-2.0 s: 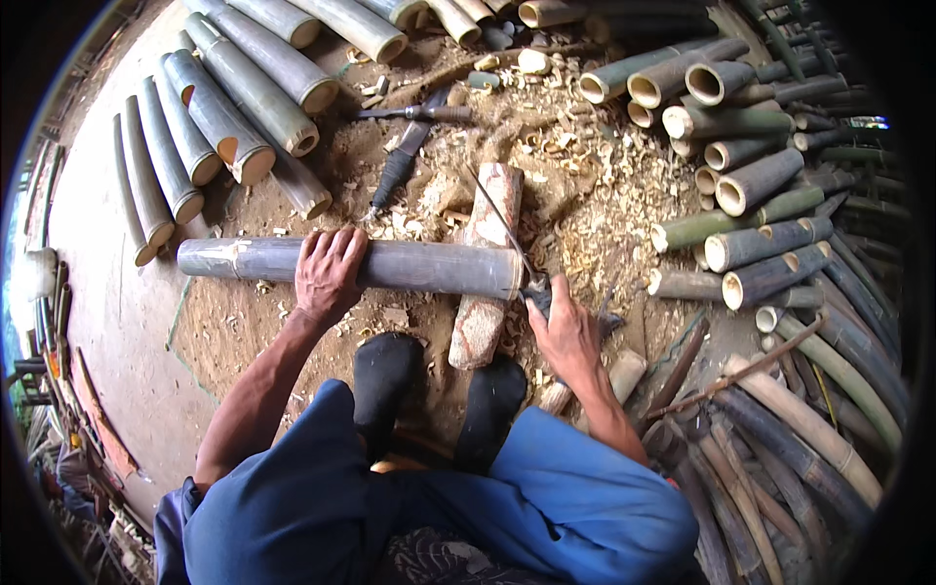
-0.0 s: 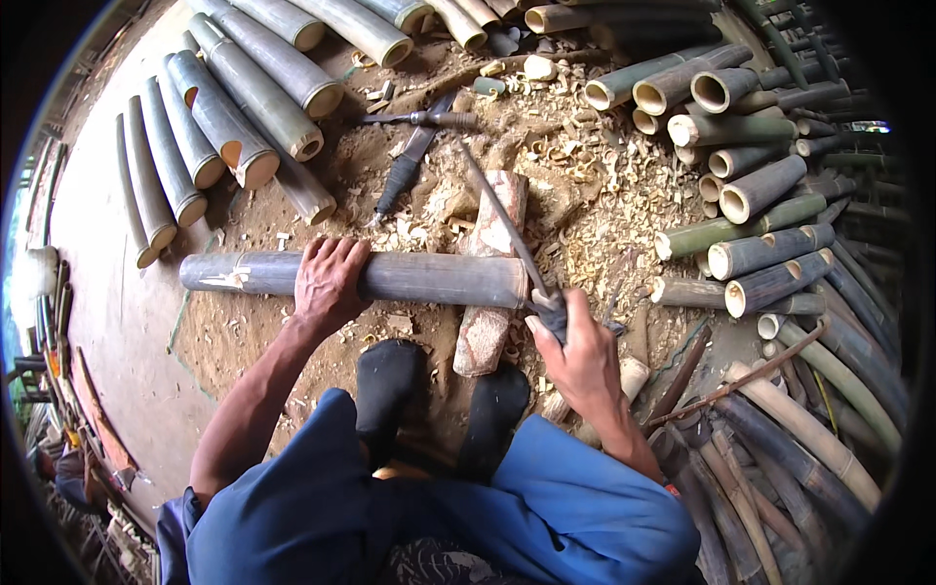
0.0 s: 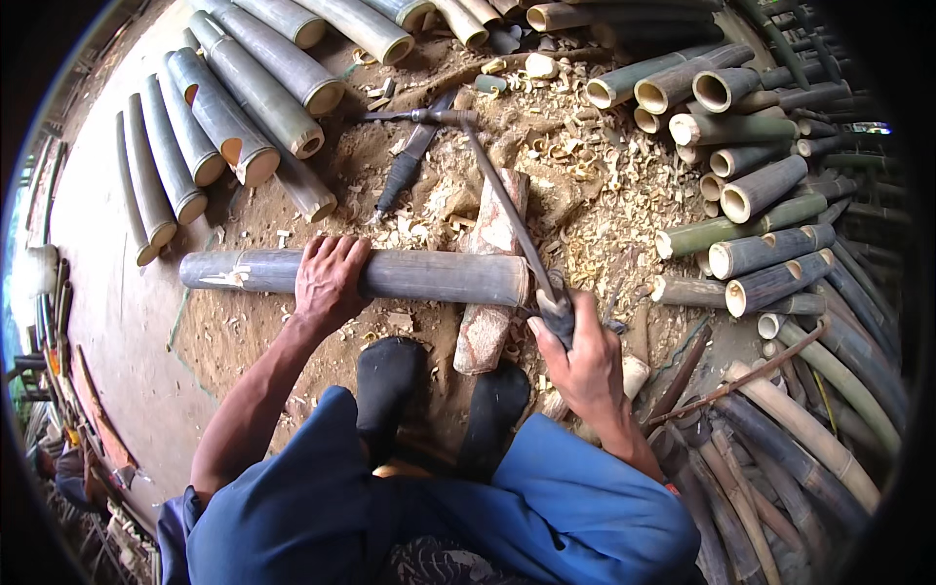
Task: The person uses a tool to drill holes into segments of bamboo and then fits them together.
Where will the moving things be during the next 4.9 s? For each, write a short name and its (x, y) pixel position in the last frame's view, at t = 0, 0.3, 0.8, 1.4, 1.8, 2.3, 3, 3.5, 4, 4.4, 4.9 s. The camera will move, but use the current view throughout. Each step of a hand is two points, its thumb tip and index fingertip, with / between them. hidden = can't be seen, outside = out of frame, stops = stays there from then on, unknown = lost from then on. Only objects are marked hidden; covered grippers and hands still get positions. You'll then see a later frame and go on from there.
machete with dark wrapped handle: (519, 234) (522, 241) (521, 231) (539, 233) (527, 245) (536, 229) (520, 243) (524, 238) (532, 233) (534, 245) (527, 239)
left hand: (368, 280)/(366, 249) (372, 276)/(371, 245) (363, 278)/(365, 242) (346, 286)/(355, 250) (349, 281)/(356, 247) (352, 279)/(355, 245) (356, 278)/(358, 241) (348, 278)/(350, 238) (347, 278)/(348, 236) (352, 292)/(356, 241) (351, 288)/(355, 252)

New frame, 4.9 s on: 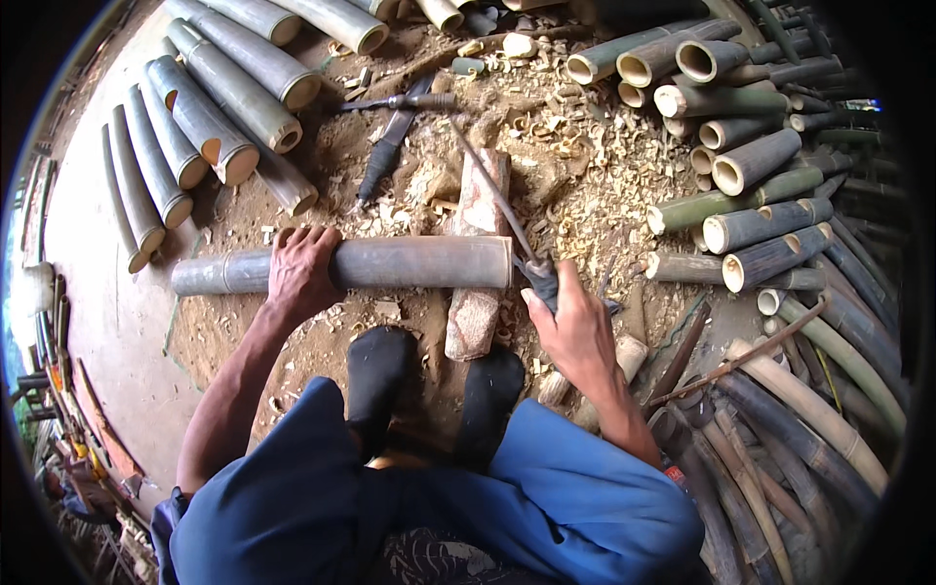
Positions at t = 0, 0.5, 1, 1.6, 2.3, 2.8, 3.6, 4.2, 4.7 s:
dark bamboo segment: (347, 263) (347, 264) (351, 263) (354, 264) (350, 265) (350, 266) (395, 205) (428, 163) (469, 221)
machete with dark wrapped handle: (512, 219) (508, 220) (534, 229) (527, 236) (530, 228) (518, 231) (660, 362) stops
rough wooden block: (480, 230) (480, 230) (480, 230) (480, 230) (480, 230) (480, 230) (480, 230) (491, 239) (517, 200)
left hand: (339, 279)/(341, 242) (344, 276)/(339, 243) (344, 272)/(340, 236) (341, 271)/(341, 236) (340, 273)/(338, 237) (342, 284)/(337, 241) (334, 279)/(340, 221) (423, 165)/(437, 145) (481, 309)/(467, 241)
right hand: (534, 294)/(554, 282) (529, 299)/(553, 284) (540, 293)/(558, 284) (547, 295)/(566, 281) (542, 291)/(560, 277) (544, 297)/(557, 286) (638, 394)/(665, 391) (454, 314)/(519, 275) (553, 265)/(575, 187)

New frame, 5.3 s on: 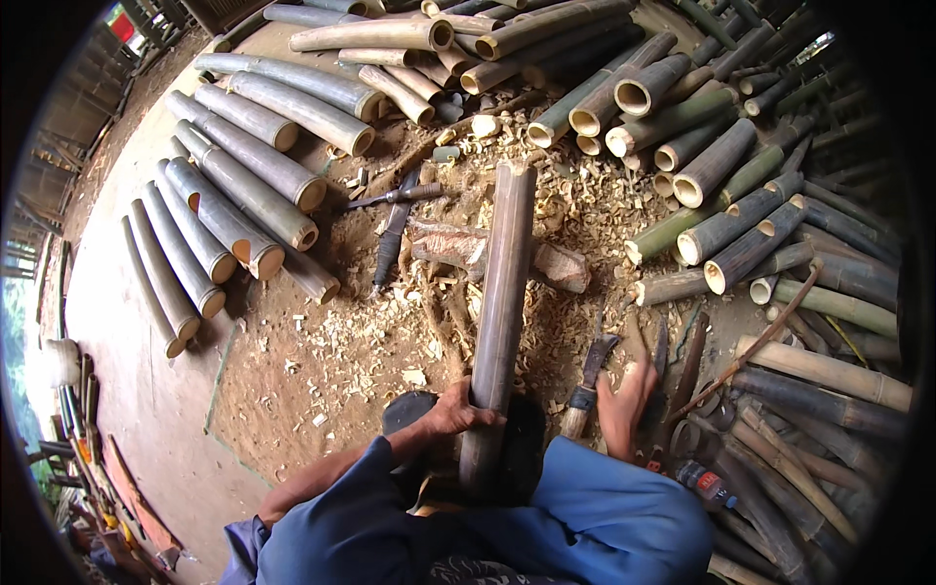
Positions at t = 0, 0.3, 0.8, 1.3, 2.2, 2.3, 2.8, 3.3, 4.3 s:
broad knife with black handle: (393, 230) (393, 230) (393, 230) (393, 230) (393, 230) (393, 230) (393, 230) (384, 235) (451, 211)
pale bamboo mallet: (629, 398) (631, 409) (632, 402) (632, 402) (632, 402) (632, 402) (632, 402) (632, 402) (608, 352)
left hand: (499, 421)/(491, 389) (500, 420)/(493, 382) (437, 393)/(443, 379) (298, 406)/(303, 389) (459, 266)/(453, 231) (459, 271)/(451, 238) (451, 266)/(451, 229) (380, 271)/(362, 256) (435, 236)/(446, 223)
right hand: (602, 375)/(637, 346) (614, 426)/(640, 418) (564, 435)/(583, 421) (538, 462)/(550, 442) (563, 477)/(577, 460) (558, 487)/(572, 470) (526, 536)/(529, 512) (548, 522)/(550, 503) (596, 414)/(605, 388)

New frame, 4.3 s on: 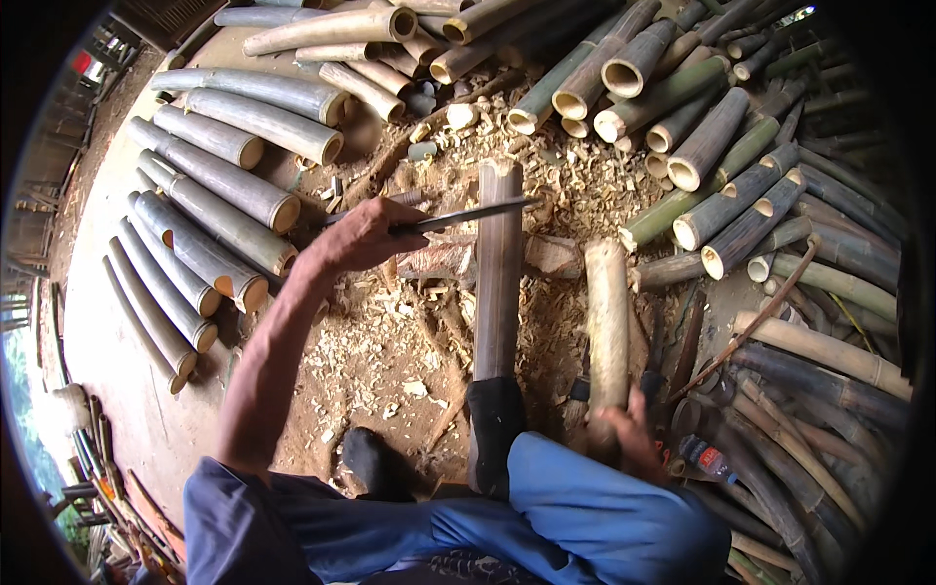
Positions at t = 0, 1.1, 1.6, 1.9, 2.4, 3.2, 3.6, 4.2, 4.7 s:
broad knife with black handle: (436, 222) (446, 239) (446, 239) (444, 238) (440, 237) (438, 284) (437, 310) stops
pale bamboo mallet: (608, 344) (615, 288) (654, 169) (615, 147) (645, 127) (651, 284) (638, 327) (618, 308) (577, 309)
left hand: (422, 247)/(432, 230) (450, 248)/(422, 246) (446, 253)/(407, 244) (445, 249)/(411, 244) (447, 253)/(416, 239) (451, 197)/(434, 202) (422, 310)/(405, 301) (416, 309)/(405, 304) (405, 303)/(401, 305)
right hand: (598, 409)/(607, 379) (610, 358)/(616, 307) (606, 283)/(634, 219) (634, 210)/(644, 112) (627, 186)/(633, 96) (653, 342)/(626, 307) (631, 359)/(623, 350) (608, 353)/(615, 324) (606, 314)/(595, 285)

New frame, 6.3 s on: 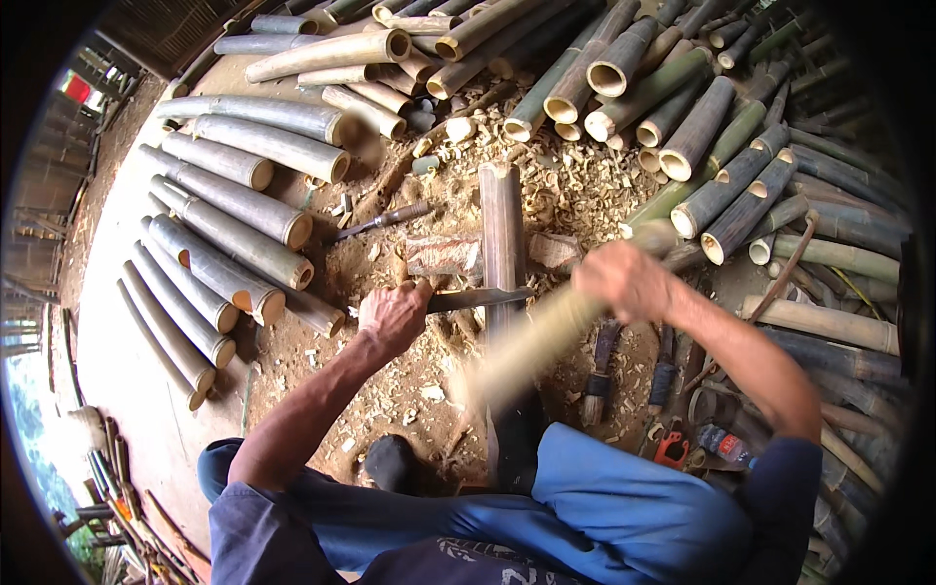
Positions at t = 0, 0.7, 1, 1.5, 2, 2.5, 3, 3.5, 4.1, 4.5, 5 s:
broad knife with black handle: (445, 301) (444, 335) (443, 241) (449, 244) (447, 249) (444, 249) (447, 248) (449, 250) (447, 264) (439, 308) (432, 228)
pale bamboo mallet: (559, 322) (593, 222) (623, 240) (611, 235) (609, 225) (605, 163) (596, 152) (592, 137) (579, 222) (577, 236) (547, 232)
left hand: (416, 300)/(414, 299) (440, 329)/(428, 317) (438, 252)/(409, 254) (442, 251)/(411, 256) (443, 256)/(404, 260) (443, 256)/(408, 259) (448, 257)/(415, 258) (449, 261)/(415, 263) (435, 274)/(409, 278) (431, 322)/(415, 308) (420, 227)/(409, 226)
right hand: (590, 313)/(574, 287) (635, 295)/(652, 238) (619, 296)/(630, 249) (610, 299)/(624, 245) (610, 299)/(628, 236) (596, 250)/(610, 175) (576, 227)/(594, 154) (562, 224)/(577, 165) (585, 280)/(585, 218) (583, 294)/(584, 242) (584, 318)/(596, 253)

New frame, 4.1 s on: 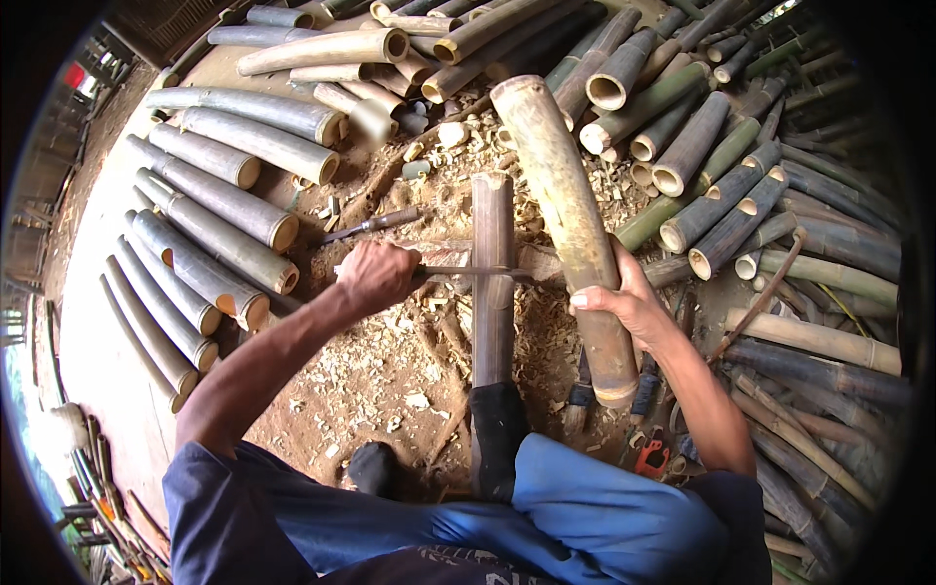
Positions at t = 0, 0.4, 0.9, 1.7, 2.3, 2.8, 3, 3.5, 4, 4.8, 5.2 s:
broad knife with black handle: (439, 271) (430, 316) (426, 234) (456, 266) (431, 309) (427, 306) (435, 303) (434, 302) (428, 298) (429, 257) (423, 264)
pale bamboo mallet: (576, 237) (573, 250) (544, 245) (621, 265) (533, 339) (546, 323) (560, 303) (530, 382) (554, 295) (595, 262) (556, 289)
left hand: (427, 281)/(400, 283) (421, 329)/(405, 314) (414, 232)/(403, 231) (454, 271)/(421, 262) (397, 309)/(393, 308) (398, 304)/(392, 304) (399, 300)/(397, 300) (403, 300)/(399, 296) (398, 299)/(396, 296) (417, 266)/(392, 270) (421, 274)/(390, 273)
right hand: (580, 296)/(582, 232) (577, 310)/(579, 256) (577, 333)/(591, 269) (610, 329)/(613, 287) (582, 341)/(571, 291) (574, 342)/(552, 299) (583, 323)/(564, 284) (568, 339)/(557, 311) (576, 313)/(555, 269) (592, 320)/(604, 257) (559, 320)/(574, 249)

